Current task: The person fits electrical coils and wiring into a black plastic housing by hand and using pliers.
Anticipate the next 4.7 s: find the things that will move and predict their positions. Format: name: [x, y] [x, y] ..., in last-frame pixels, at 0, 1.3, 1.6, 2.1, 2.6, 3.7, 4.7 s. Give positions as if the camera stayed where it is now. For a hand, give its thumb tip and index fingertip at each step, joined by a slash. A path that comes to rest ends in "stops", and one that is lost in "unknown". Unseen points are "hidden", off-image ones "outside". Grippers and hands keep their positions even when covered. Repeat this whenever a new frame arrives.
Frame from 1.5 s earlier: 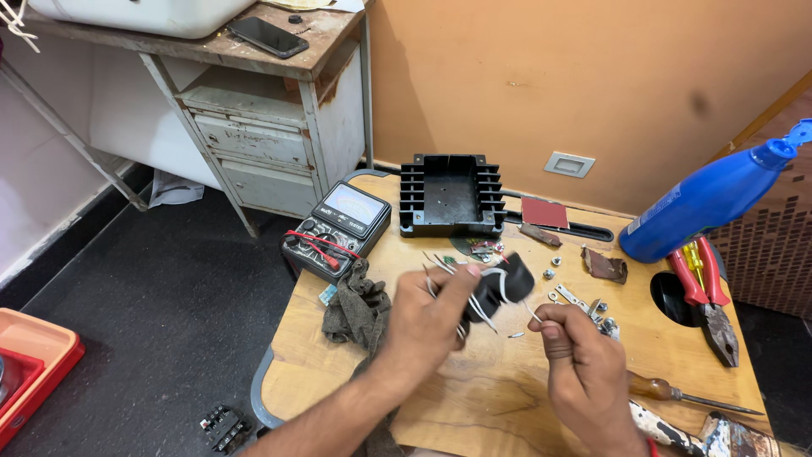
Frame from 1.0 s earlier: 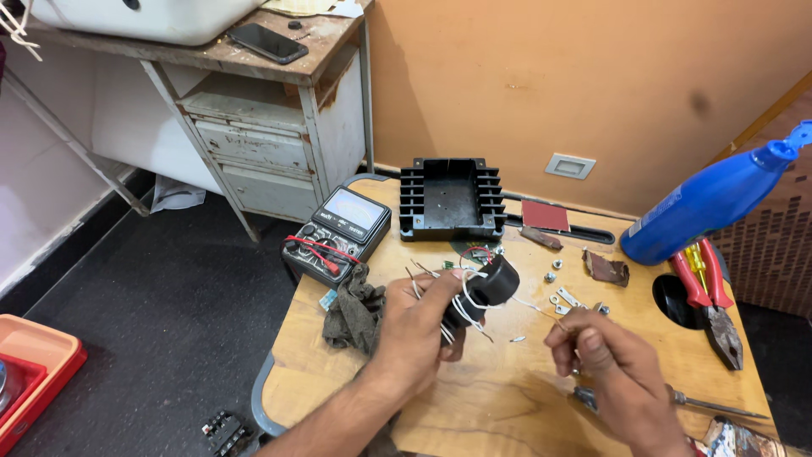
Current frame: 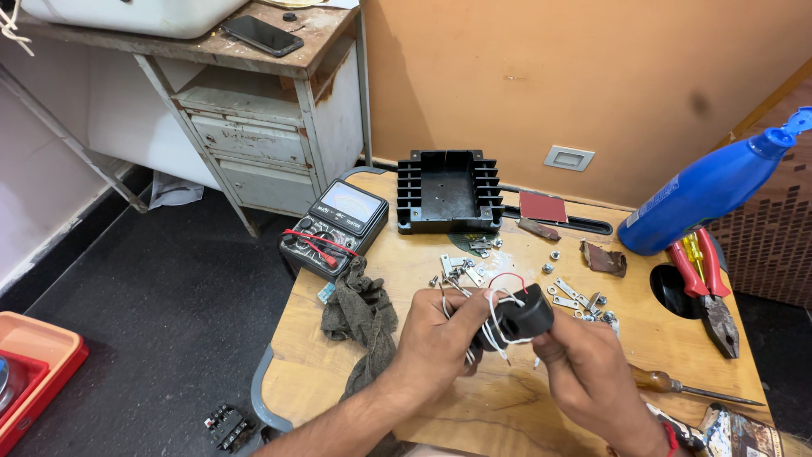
black triple coil assembly: [510, 320] [503, 249] [505, 252] [455, 233] [456, 249] [443, 262] [461, 276]
white wire: [514, 338] [518, 306] [539, 291] [540, 293] [545, 302] [594, 233] [585, 256]
white wire: [490, 335] hidden hidden [442, 240] [454, 255] [442, 261] [448, 268]
white wire: [457, 328] hidden hidden [421, 259] [434, 276] [430, 287] [449, 303]
left hand: [490, 295]/[490, 339] [492, 238]/[489, 225] [491, 248]/[491, 237] [436, 212]/[440, 242] [422, 206]/[468, 244] [403, 225]/[447, 237] [455, 271]/[464, 256]
right hand: [535, 334]/[527, 323] [526, 346]/[536, 349] [547, 336]/[544, 333] [657, 388]/[636, 381] [613, 375]/[596, 373] [580, 304]/[572, 286] [610, 286]/[616, 273]

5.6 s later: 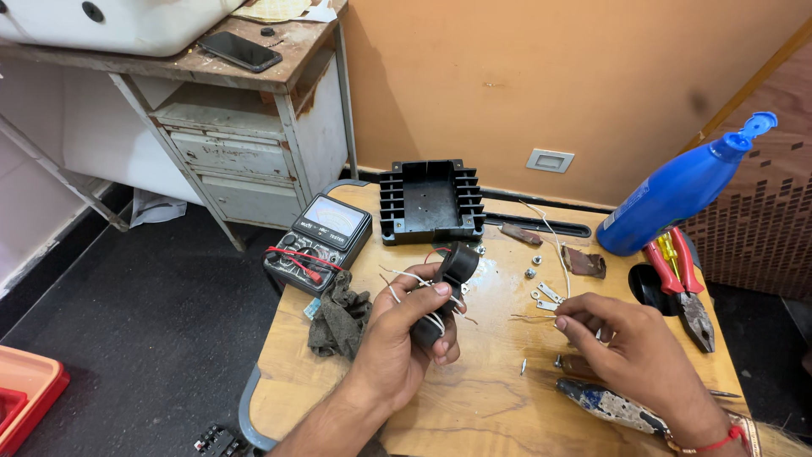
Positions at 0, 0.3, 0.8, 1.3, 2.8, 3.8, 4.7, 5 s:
black triple coil assembly: [444, 289] [443, 293] [450, 295] [461, 306] [502, 308] [492, 310] [497, 299] [491, 276]
white wire: [431, 283] [432, 286] [438, 290] [454, 304] [496, 322] [487, 323] [497, 310] [497, 301]
white wire: [431, 320] [432, 323] [437, 326] [445, 335] [482, 341] [472, 338] [486, 337] hidden
left hand: [438, 288]/[449, 271] [438, 291]/[448, 271] [447, 294]/[456, 275] [456, 304]/[466, 288] [459, 301]/[504, 294] [452, 295]/[498, 280] [481, 308]/[494, 275] [484, 297]/[477, 244]
right hand: [556, 322]/[562, 312] [560, 323]/[565, 311] [561, 334]/[562, 326] [546, 340]/[547, 336] [528, 331]/[537, 337] [528, 339]/[525, 337] [520, 321]/[520, 303] [508, 321]/[522, 309]

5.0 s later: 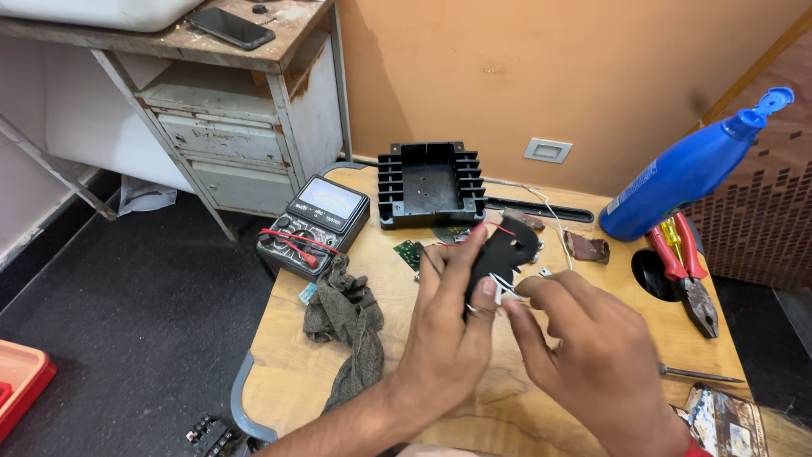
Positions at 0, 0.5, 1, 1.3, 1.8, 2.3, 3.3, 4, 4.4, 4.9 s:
black triple coil assembly: [497, 260] [508, 248] [495, 225] [504, 239] [497, 215] [491, 195] [482, 224] [474, 212] [460, 223] [460, 224]
white wire: [502, 286] [505, 275] [501, 251] [504, 248] [498, 231] [501, 223] [492, 234] [462, 226] [480, 228] [481, 229]
left hand: [490, 282]/[483, 227] [489, 264]/[488, 230] [489, 245]/[479, 210] [487, 241]/[486, 245] [472, 225]/[472, 229] [485, 213]/[472, 191] [470, 190]/[470, 231] [446, 183]/[450, 226] [454, 207]/[475, 232] [433, 193]/[453, 230]
right hand: [513, 306]/[528, 294] [519, 290]/[528, 296] [506, 260]/[523, 262] [518, 269]/[536, 270] [515, 248]/[524, 239] [500, 229]/[497, 237] [529, 258]/[521, 281] [471, 270]/[476, 263] [603, 260]/[576, 298] [555, 232]/[535, 259]

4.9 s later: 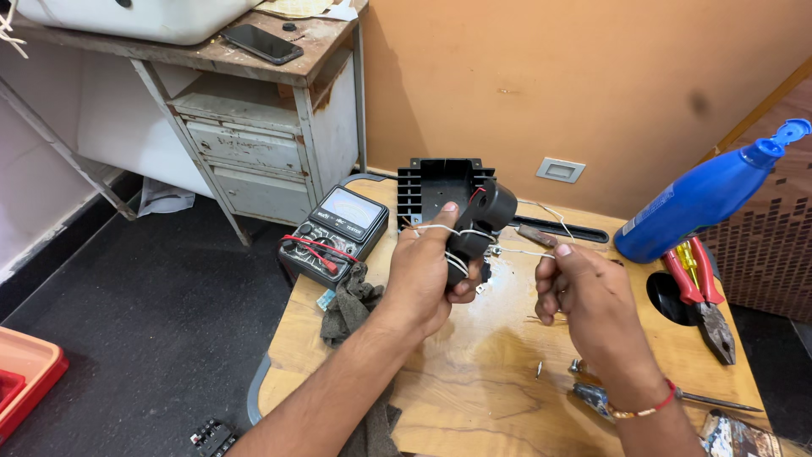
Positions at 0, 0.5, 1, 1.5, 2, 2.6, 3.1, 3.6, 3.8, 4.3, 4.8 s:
black triple coil assembly: [475, 236] [439, 231] [457, 238] [480, 254] [470, 247] [488, 265] [503, 262] [504, 260] [497, 247] [457, 232] [417, 234]
white wire: [495, 242] [430, 238] [455, 252] [485, 242] [477, 230] [471, 233] [506, 244] [509, 220] [559, 182] [590, 301] [584, 269]
white wire: [457, 263] [430, 257] [441, 261] [467, 281] [457, 268] [479, 290] [487, 292] [489, 293] [480, 274] [444, 253] [410, 258]
left hand: [450, 206]/[468, 242] [415, 201]/[448, 234] [449, 205]/[468, 249] [464, 229]/[488, 263] [455, 220]/[481, 251] [467, 238]/[490, 270] [480, 228]/[492, 258] [476, 235]/[494, 264] [469, 220]/[488, 248] [444, 219]/[460, 239] [406, 215]/[426, 238]
right hand: [566, 248]/[546, 274] [513, 273]/[506, 277] [535, 317]/[517, 304] [528, 287]/[516, 276] [544, 280]/[540, 292] [512, 282]/[509, 282] [507, 252]/[527, 241] [538, 193]/[556, 185] [568, 182]/[574, 173] [646, 322]/[614, 312] [624, 233]/[605, 248]

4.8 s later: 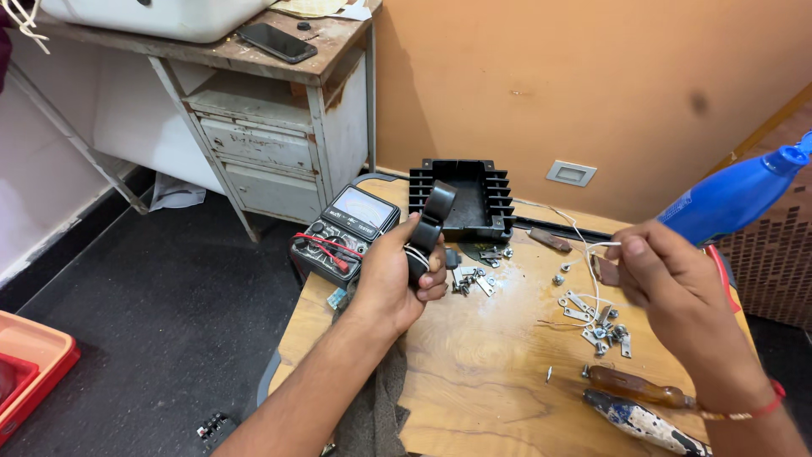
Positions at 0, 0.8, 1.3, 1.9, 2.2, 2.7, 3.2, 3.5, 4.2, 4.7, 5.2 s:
black triple coil assembly: [425, 234] [478, 250] [465, 251] [468, 250] [475, 259] [489, 263] [474, 252] [463, 254] [496, 255] [487, 296] [477, 283]
white wire: [593, 273] [549, 309] stops
white wire: [417, 258] [470, 270] [461, 280] [460, 277] [466, 285] [481, 289] [475, 274] [473, 276] [520, 279] [510, 320] [505, 325]
red-handled pliers: [723, 277] [723, 277] [723, 277] [706, 276] [734, 284] [804, 312] [652, 291] [641, 283] [667, 265] [642, 245] [613, 234]
left hand: [414, 215]/[435, 238] [458, 241]/[483, 252] [470, 239]/[481, 249] [472, 238]/[486, 255] [479, 247]/[490, 263] [489, 246]/[503, 265] [456, 230]/[491, 248] [440, 233]/[479, 247] [454, 266]/[519, 243] [482, 240]/[479, 258] [462, 219]/[459, 246]
right hand: [634, 238]/[614, 253] [548, 291]/[559, 279] [603, 295]/[612, 282] [687, 299]/[727, 267] [718, 279]/[723, 280] [776, 302]/[762, 297] [702, 278]/[675, 225] [724, 291]/[697, 228] [757, 262]/[734, 245] [700, 202]/[670, 193] [660, 188]/[635, 176]

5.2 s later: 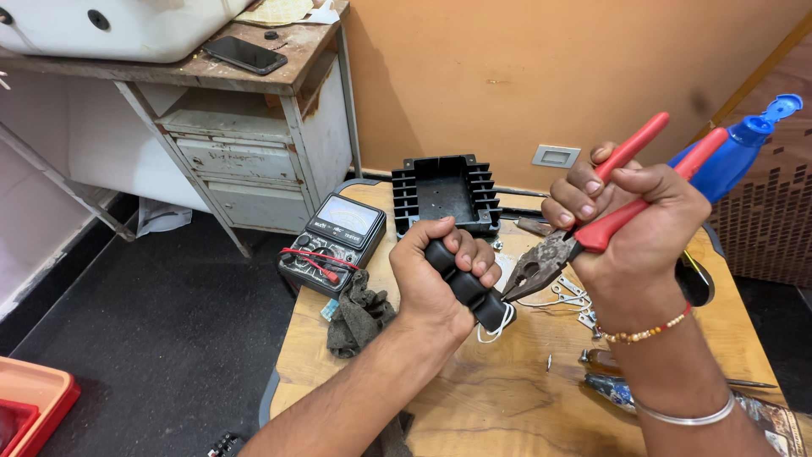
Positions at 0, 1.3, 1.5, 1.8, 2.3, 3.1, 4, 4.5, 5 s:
black triple coil assembly: [464, 284] [499, 278] [495, 274] [496, 270] [497, 270] [508, 276] [510, 261] [504, 260] [497, 260]
white wire: [496, 325] [508, 310] [503, 306] [507, 300] [509, 300] [514, 308] [516, 294] [508, 291] [517, 286]
red-handled pliers: [590, 226] [607, 222] [594, 236] [597, 236] [596, 255] [644, 261] [591, 272] [602, 270] [653, 242]
left hand: [442, 222]/[443, 249] [503, 221]/[504, 231] [508, 218]/[508, 235] [501, 213]/[499, 234] [502, 212]/[498, 233] [515, 217]/[505, 230] [516, 214]/[503, 203] [514, 195]/[508, 204] [489, 193]/[489, 211]
right hand: [635, 171]/[610, 161] [660, 175]/[625, 92] [652, 191]/[610, 101] [668, 195]/[642, 108] [634, 237]/[631, 134] [729, 236]/[727, 199] [579, 272]/[635, 176] [648, 254]/[714, 182] [725, 206]/[716, 183]

